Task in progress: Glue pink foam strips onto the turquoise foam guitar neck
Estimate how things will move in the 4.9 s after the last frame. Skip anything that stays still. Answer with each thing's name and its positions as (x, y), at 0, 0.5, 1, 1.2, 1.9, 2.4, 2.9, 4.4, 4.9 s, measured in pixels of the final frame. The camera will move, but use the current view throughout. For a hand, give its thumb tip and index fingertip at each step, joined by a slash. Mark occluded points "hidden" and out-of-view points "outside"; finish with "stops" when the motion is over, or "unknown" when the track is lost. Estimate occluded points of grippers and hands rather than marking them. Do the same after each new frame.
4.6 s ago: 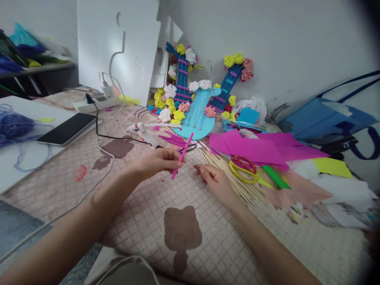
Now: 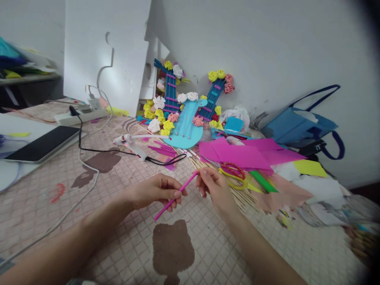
long pink rolled strip: (176, 196) (176, 198) (170, 197) (170, 197) (170, 194) (179, 181) (173, 194) (170, 190) (168, 195)
bunch of pink rolled strips: (163, 150) (163, 150) (163, 150) (163, 150) (163, 150) (163, 150) (163, 150) (170, 152) (193, 143)
left hand: (182, 196)/(186, 197) (183, 197)/(186, 199) (177, 198)/(173, 205) (177, 199)/(175, 203) (177, 195)/(179, 196) (177, 187)/(177, 191) (174, 192)/(174, 191) (167, 192)/(173, 192) (163, 197)/(168, 198)
right hand: (202, 168)/(197, 178) (209, 164)/(194, 175) (200, 171)/(197, 175) (203, 168)/(198, 175) (193, 175)/(189, 172) (202, 170)/(202, 170) (190, 173)/(189, 174) (162, 148)/(162, 145) (189, 148)/(189, 146)

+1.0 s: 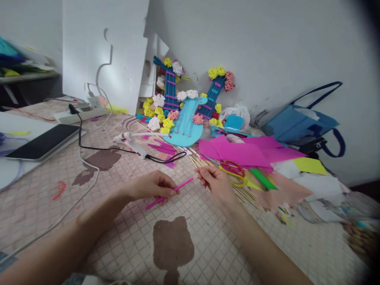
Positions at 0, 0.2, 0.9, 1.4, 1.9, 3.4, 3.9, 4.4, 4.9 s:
long pink rolled strip: (170, 194) (170, 194) (170, 191) (179, 178) (173, 191) (170, 187) (169, 192) (164, 200) (164, 200)
bunch of pink rolled strips: (163, 147) (163, 147) (163, 147) (163, 147) (163, 147) (170, 150) (193, 141) (187, 190) (187, 190)
left hand: (177, 195)/(173, 202) (177, 196)/(175, 200) (177, 192)/(179, 193) (177, 185)/(177, 189) (174, 189)/(174, 188) (167, 190)/(173, 190) (163, 194)/(168, 196) (155, 188)/(156, 191) (149, 191)/(151, 188)
right hand: (200, 169)/(196, 173) (203, 165)/(198, 172) (193, 173)/(189, 170) (202, 168)/(202, 168) (189, 171)/(189, 172) (162, 146)/(162, 143) (189, 146)/(189, 144) (179, 159)/(178, 159) (168, 146)/(164, 145)

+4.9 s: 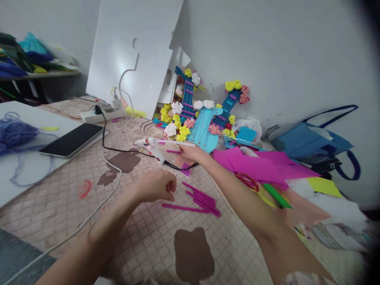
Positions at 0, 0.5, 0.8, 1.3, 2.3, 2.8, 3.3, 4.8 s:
long pink rolled strip: (186, 208) (189, 218) (189, 218) stops
bunch of pink rolled strips: (202, 199) (202, 199) (202, 199) (205, 202) (205, 201) (203, 201) (207, 204) (196, 211)
short pink rolled strip: (176, 152) (200, 168) (204, 189) (207, 185) stops
left hand: (171, 198)/(172, 194) (174, 208)/(178, 211) (189, 195)/(191, 197) (186, 192)/(186, 193) (171, 203)/(172, 204) (178, 195)/(178, 197) (189, 191)/(189, 195) (176, 199)/(178, 198)
right hand: (184, 152)/(179, 151) (211, 172)/(210, 174) (217, 195)/(215, 194) (218, 206)/(217, 207) (212, 225)/(206, 229) (214, 213)/(207, 214) (220, 203)/(218, 206) (213, 211)/(211, 211)

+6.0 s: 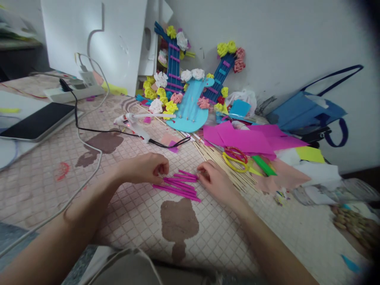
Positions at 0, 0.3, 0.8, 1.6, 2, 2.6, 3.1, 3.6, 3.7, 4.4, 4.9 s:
small pink rectangular sheet: (218, 133) (218, 133) (218, 133) (218, 133) (218, 133) (218, 133) (218, 133) (218, 133) (218, 133) (220, 135) (242, 120)
left hand: (163, 181)/(165, 176) (168, 170)/(164, 171) (169, 178)/(172, 176) (170, 157)/(154, 165) (170, 157)/(161, 165) (165, 160)/(157, 168) (164, 160)/(156, 167) (163, 164)/(157, 168) (164, 162)/(158, 167) (163, 151)/(159, 156) (168, 196)/(183, 175)
right hand: (200, 174)/(197, 173) (199, 172)/(195, 173) (195, 174)/(192, 175) (197, 169)/(193, 174) (197, 167)/(194, 172) (196, 168)/(195, 173) (196, 168)/(195, 175) (196, 168)/(194, 175) (195, 170)/(193, 176) (232, 134)/(237, 133) (246, 124)/(247, 126)

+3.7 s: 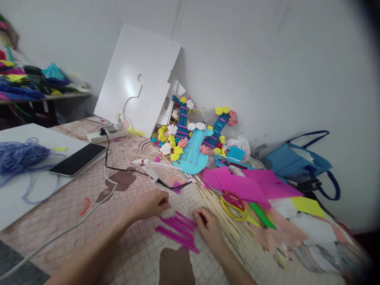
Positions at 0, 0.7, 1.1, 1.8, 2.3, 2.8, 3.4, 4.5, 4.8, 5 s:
long pink rolled strip: (176, 240) (176, 240) (177, 241) (187, 223) (187, 211) (186, 209) (185, 215) stops
bunch of pink rolled strips: (180, 227) (180, 227) (181, 232) (189, 219) (191, 209) (190, 205) (189, 209) stops
short pink rolled strip: (186, 219) (186, 219) (187, 221) hidden hidden (191, 199) stops
small pink rectangular sheet: (217, 178) (220, 179) (236, 171) (235, 196) (195, 254) (184, 253) stops
left hand: (169, 206)/(164, 210) (170, 195)/(166, 199) (170, 242)/(185, 222) (185, 219)/(188, 216) (186, 208)/(185, 209) (183, 207)/(187, 203) (183, 210)/(183, 210) (187, 207)/(188, 209) (187, 211)/(187, 213) (187, 210)/(186, 213)
right hand: (196, 215)/(194, 222) (230, 179)/(234, 179) (239, 175)/(241, 176) (239, 200)/(242, 201) (201, 244)/(205, 242) (215, 217)/(212, 218) (216, 219)/(215, 221) (250, 214)/(247, 215) (242, 213)/(240, 214) (245, 209)/(242, 207)

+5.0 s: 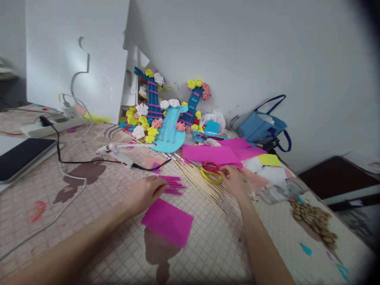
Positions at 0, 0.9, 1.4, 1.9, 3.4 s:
yellow-handled scissors: (214, 175) (214, 166) (211, 167) (209, 166) hidden
left hand: (165, 186)/(166, 189) (158, 185)/(158, 189) (159, 208)/(163, 206) (155, 208)/(159, 207) (156, 206)/(161, 207)
right hand: (221, 173)/(219, 172) (223, 171)/(222, 168) (219, 172)/(218, 169) (213, 170)/(212, 167) (157, 155)/(161, 156)

